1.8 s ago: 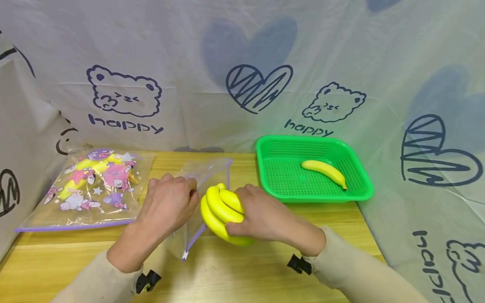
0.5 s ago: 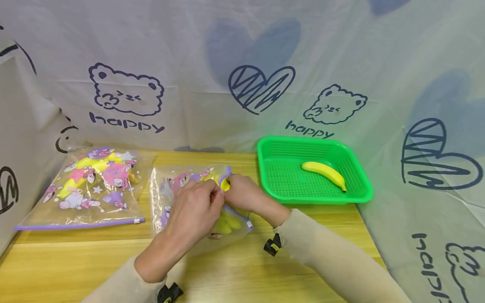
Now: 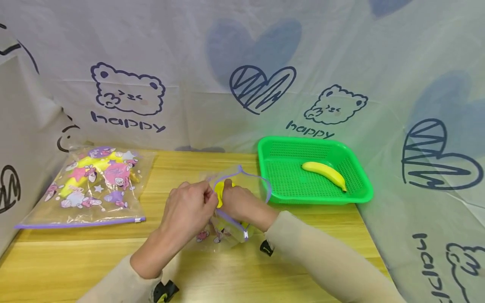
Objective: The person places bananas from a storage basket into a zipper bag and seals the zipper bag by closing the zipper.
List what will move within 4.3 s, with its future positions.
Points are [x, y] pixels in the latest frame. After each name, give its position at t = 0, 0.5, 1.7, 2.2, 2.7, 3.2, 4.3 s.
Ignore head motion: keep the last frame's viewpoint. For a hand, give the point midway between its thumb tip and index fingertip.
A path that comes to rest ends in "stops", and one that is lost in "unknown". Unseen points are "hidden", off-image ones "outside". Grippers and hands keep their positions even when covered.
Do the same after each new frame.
bunch of yellow bananas: [221, 197] [218, 204] [223, 208] [217, 202] [218, 204] stops
clear zipper bag with purple zip and cartoon print: [224, 210] [224, 211] [221, 211] [218, 204] stops
left hand: [210, 198] [206, 201] [196, 199] [185, 186] [180, 189] [185, 190] [190, 191]
right hand: [223, 190] [220, 198] [253, 198] [250, 187] [247, 187] [238, 187] [296, 162]

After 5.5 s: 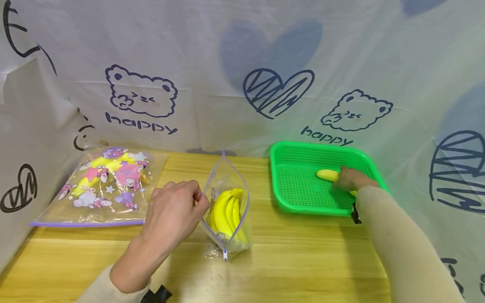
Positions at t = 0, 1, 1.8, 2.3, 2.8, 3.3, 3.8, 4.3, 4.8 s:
single yellow banana: [336, 177] [327, 185] [319, 170] [305, 166] [262, 162] [216, 174] [232, 199] [243, 207] [237, 213]
clear zipper bag with purple zip and cartoon print: [226, 210] [227, 211] [229, 212] [229, 213] [232, 214] [230, 227] [228, 221] [232, 220] [235, 217]
left hand: [200, 199] [200, 200] [202, 200] [202, 200] [205, 199] [202, 199] [198, 199] [201, 200] [214, 203]
right hand: [331, 175] [321, 182] [317, 172] [305, 167] [267, 167] [218, 177] [236, 201] [246, 210] [234, 207]

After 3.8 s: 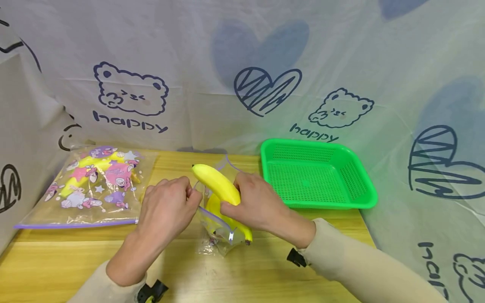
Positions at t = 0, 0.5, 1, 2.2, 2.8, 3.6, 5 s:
single yellow banana: [227, 191] [236, 199] [230, 206] [223, 197] [228, 194] [233, 202] [225, 224]
left hand: [192, 195] [195, 195] [208, 198] [203, 199] [199, 199] [195, 197] [200, 180]
right hand: [229, 197] [239, 205] [227, 202] [229, 200] [233, 201] [263, 185] [243, 175]

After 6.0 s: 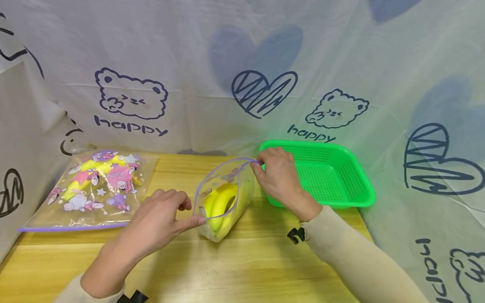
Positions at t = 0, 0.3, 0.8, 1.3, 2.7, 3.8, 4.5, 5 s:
bunch of yellow bananas: [216, 205] [215, 202] [205, 208] [204, 212] [192, 217] stops
single yellow banana: [229, 215] [229, 215] [218, 223] [215, 228] [201, 234] stops
clear zipper bag with purple zip and cartoon print: [223, 200] [222, 200] [215, 203] [212, 208] [207, 212] [205, 220] [201, 220] [200, 220]
left hand: [197, 211] [188, 215] [161, 189] [160, 189] [153, 191] [152, 195] [156, 192] [151, 192]
right hand: [253, 165] [254, 165] [265, 174] [263, 182] [209, 189] [162, 191] [170, 191] [173, 193]

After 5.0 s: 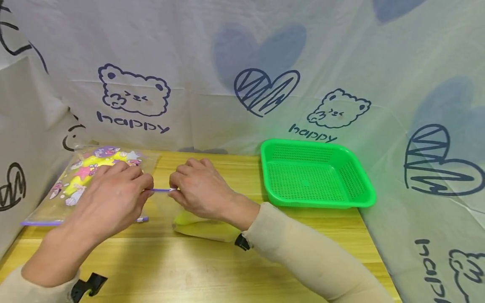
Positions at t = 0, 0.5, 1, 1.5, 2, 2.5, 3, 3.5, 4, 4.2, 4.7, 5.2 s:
bunch of yellow bananas: [191, 219] [191, 219] [191, 219] [191, 219] [191, 219] [191, 219] [191, 219] [191, 219] [194, 206] [197, 203] [199, 186] [197, 192]
single yellow banana: [208, 231] [208, 231] [208, 231] [208, 231] [208, 231] [208, 231] [208, 231] [208, 231] [200, 223] [204, 220] [204, 201] hidden
clear zipper bag with purple zip and cartoon print: [202, 217] [202, 212] [199, 209] [198, 207] [197, 206] [196, 205] [194, 207] [194, 205] [194, 202] [196, 196] [199, 186] [198, 197]
left hand: [154, 188] [151, 188] [145, 189] [140, 188] [139, 186] [136, 187] [131, 190] [132, 189] [134, 183] [137, 178] [144, 176] [146, 213]
right hand: [175, 190] [186, 187] [198, 184] [210, 181] [217, 180] [226, 179] [236, 182] [243, 179] [244, 171] [243, 161] [247, 161] [250, 202]

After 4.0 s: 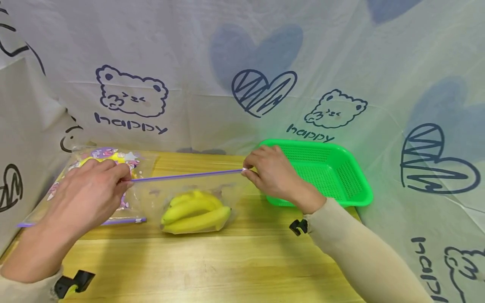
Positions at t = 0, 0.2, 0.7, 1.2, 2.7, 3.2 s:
bunch of yellow bananas: [192, 205] [195, 203] [197, 185] [195, 192] [198, 203] [194, 192]
single yellow banana: [198, 222] [201, 219] [202, 200] hidden hidden hidden
clear zipper bag with purple zip and cartoon print: [192, 202] [194, 196] [197, 187] [196, 198] [202, 226] [201, 215]
left hand: [132, 183] [135, 179] [142, 177] [144, 214] [194, 226] [188, 213]
right hand: [242, 171] [241, 161] [245, 161] [248, 202] [224, 220] [217, 209]

